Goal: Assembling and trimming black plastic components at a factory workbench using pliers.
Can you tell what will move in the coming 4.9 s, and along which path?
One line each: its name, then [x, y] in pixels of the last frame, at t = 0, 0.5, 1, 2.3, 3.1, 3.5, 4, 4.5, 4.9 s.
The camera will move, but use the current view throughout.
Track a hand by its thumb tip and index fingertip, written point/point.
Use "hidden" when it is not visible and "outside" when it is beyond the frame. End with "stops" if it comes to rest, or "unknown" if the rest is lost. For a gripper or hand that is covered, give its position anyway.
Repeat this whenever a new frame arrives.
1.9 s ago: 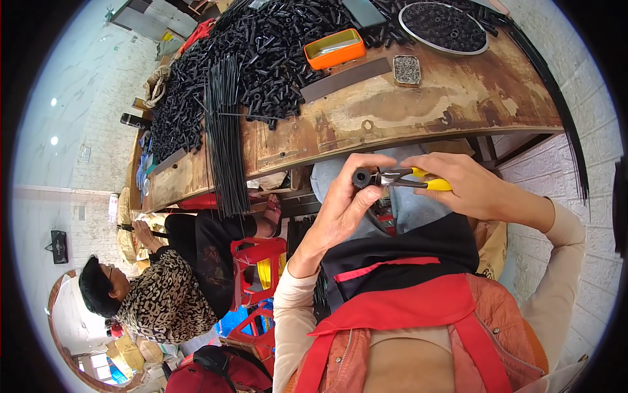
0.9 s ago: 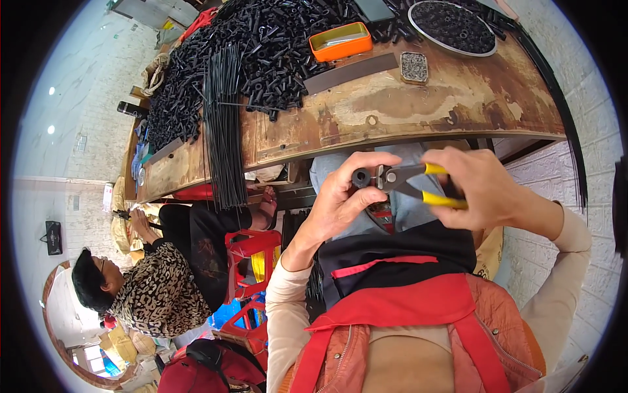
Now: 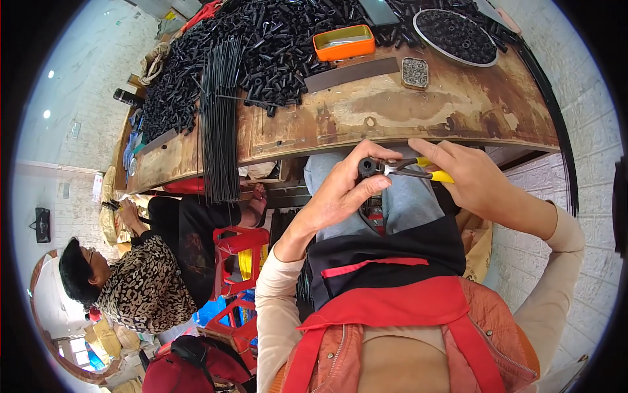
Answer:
yellow-handled pliers: [414, 169] [421, 172] [431, 112] [434, 58] [425, 129] [423, 133] [423, 142] [419, 174] [425, 178]
black rib assembly with plastic hub: [369, 169] [374, 170] [357, 153] [364, 177] [377, 158] [374, 157] [372, 158] [375, 156] [377, 160]
left hand: [392, 182]/[394, 157] [395, 182]/[398, 159] [374, 161]/[374, 129] [361, 169]/[384, 174] [366, 148]/[390, 125] [366, 152]/[387, 127] [365, 154]/[385, 124] [364, 147]/[395, 158] [366, 152]/[389, 163]
right hand: [435, 179]/[417, 147] [438, 185]/[435, 164] [448, 121]/[443, 110] [420, 63]/[421, 68] [396, 150]/[391, 155] [392, 152]/[387, 153] [386, 159]/[386, 148] [426, 190]/[428, 184] [430, 190]/[422, 179]

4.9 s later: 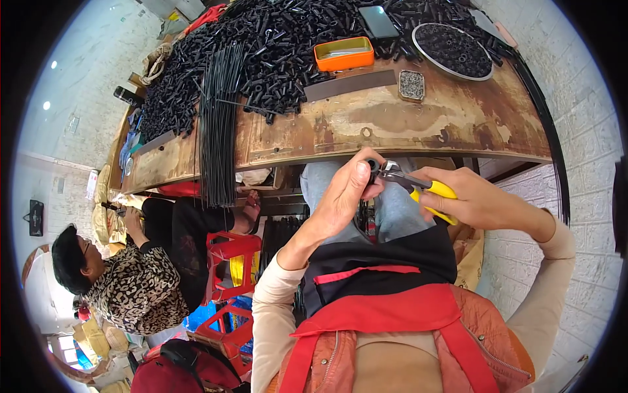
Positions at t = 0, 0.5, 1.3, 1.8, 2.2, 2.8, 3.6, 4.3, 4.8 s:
yellow-handled pliers: [418, 188] [415, 203] [470, 119] [478, 122] stops
black rib assembly with plastic hub: [373, 170] [363, 178] [184, 158] hidden hidden hidden hidden hidden hidden
small bunch of thin black ribs: hidden hidden hidden hidden [555, 127] [549, 52] [244, 67] [346, 108] [344, 92]
left hand: [363, 163]/[384, 174] [356, 174]/[387, 172] [131, 68]/[180, 51] [292, 219]/[286, 210] [330, 201]/[336, 188] [392, 220]/[406, 210] [280, 115]/[293, 109] [334, 119]/[378, 121] [321, 60]/[364, 64]
right hand: [423, 200]/[415, 189] [418, 213]/[410, 212] [478, 126]/[481, 119] [544, 134]/[546, 132] [550, 124]/[553, 124] [548, 42]/[552, 57] outside/[333, 4] outside [309, 11]/[290, 23]

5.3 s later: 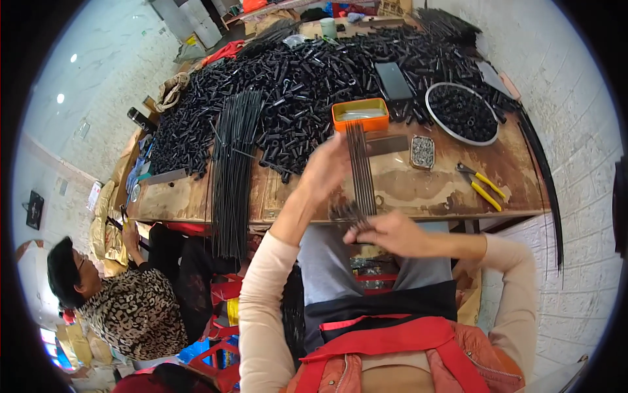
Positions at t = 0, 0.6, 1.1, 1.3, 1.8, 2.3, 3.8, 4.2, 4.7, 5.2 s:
small bunch of thin black ribs: [361, 182] [368, 179] [367, 178] [367, 175] [364, 175] [362, 166] [364, 202] [363, 205] [362, 205] [363, 181]
thin silver wire: hidden hidden hidden hidden hidden hidden [379, 177] [381, 172] [362, 183] [358, 204]
left hand: [339, 136]/[360, 137] [375, 218]/[382, 200] [372, 213]/[375, 194] [373, 211]/[375, 192] [376, 212]/[381, 192] [376, 219]/[379, 195] [366, 183]/[371, 171] [361, 186]/[364, 170] [365, 192]/[368, 172] [372, 228]/[376, 192]
right hand: [360, 241]/[350, 237] [366, 229]/[357, 219] [380, 222]/[372, 209] [382, 222]/[374, 209] [365, 186]/[351, 176] [366, 116]/[366, 117] [399, 189]/[382, 172] [416, 177]/[405, 162] [402, 186]/[383, 176] [382, 120]/[380, 119]

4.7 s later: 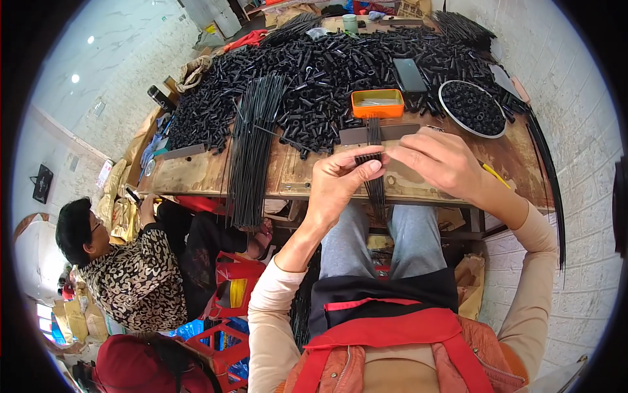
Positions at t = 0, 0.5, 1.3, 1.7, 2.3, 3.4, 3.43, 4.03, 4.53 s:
small bunch of thin black ribs: [375, 177] [374, 164] [377, 170] [378, 171] [376, 169] hidden hidden [377, 169] [380, 207]
thin silver wire: [376, 154] [369, 185] [384, 221] [381, 220] [383, 213] hidden hidden [386, 206] [379, 294]
thin silver wire: hidden [376, 104] [377, 119] [378, 121] [378, 121] hidden hidden hidden hidden
left hand: [378, 164]/[381, 147] [381, 209]/[387, 175] [369, 192]/[397, 175] [370, 193]/[396, 176] [387, 205]/[396, 174] unknown
right hand: [412, 160]/[396, 147] [394, 108]/[393, 108] [395, 127]/[386, 119] [398, 131]/[386, 121] [392, 122]/[386, 118] [398, 125]/[394, 122] [397, 124]/[394, 122] [382, 100]/[379, 98] [391, 112]/[385, 110]

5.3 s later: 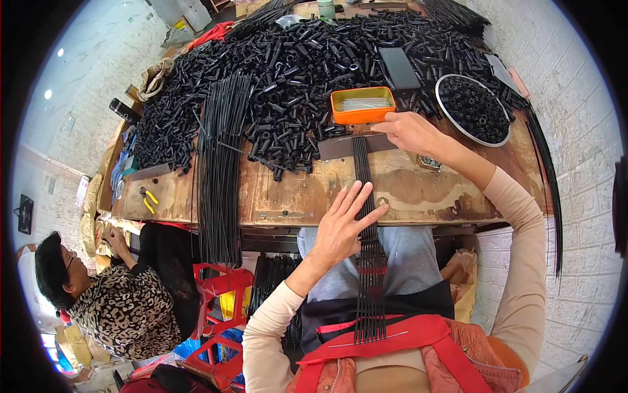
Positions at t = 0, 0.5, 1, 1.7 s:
right hand: [392, 134]/[376, 128] [389, 131]/[378, 126] [388, 130]/[380, 128] [377, 133]/[373, 130]

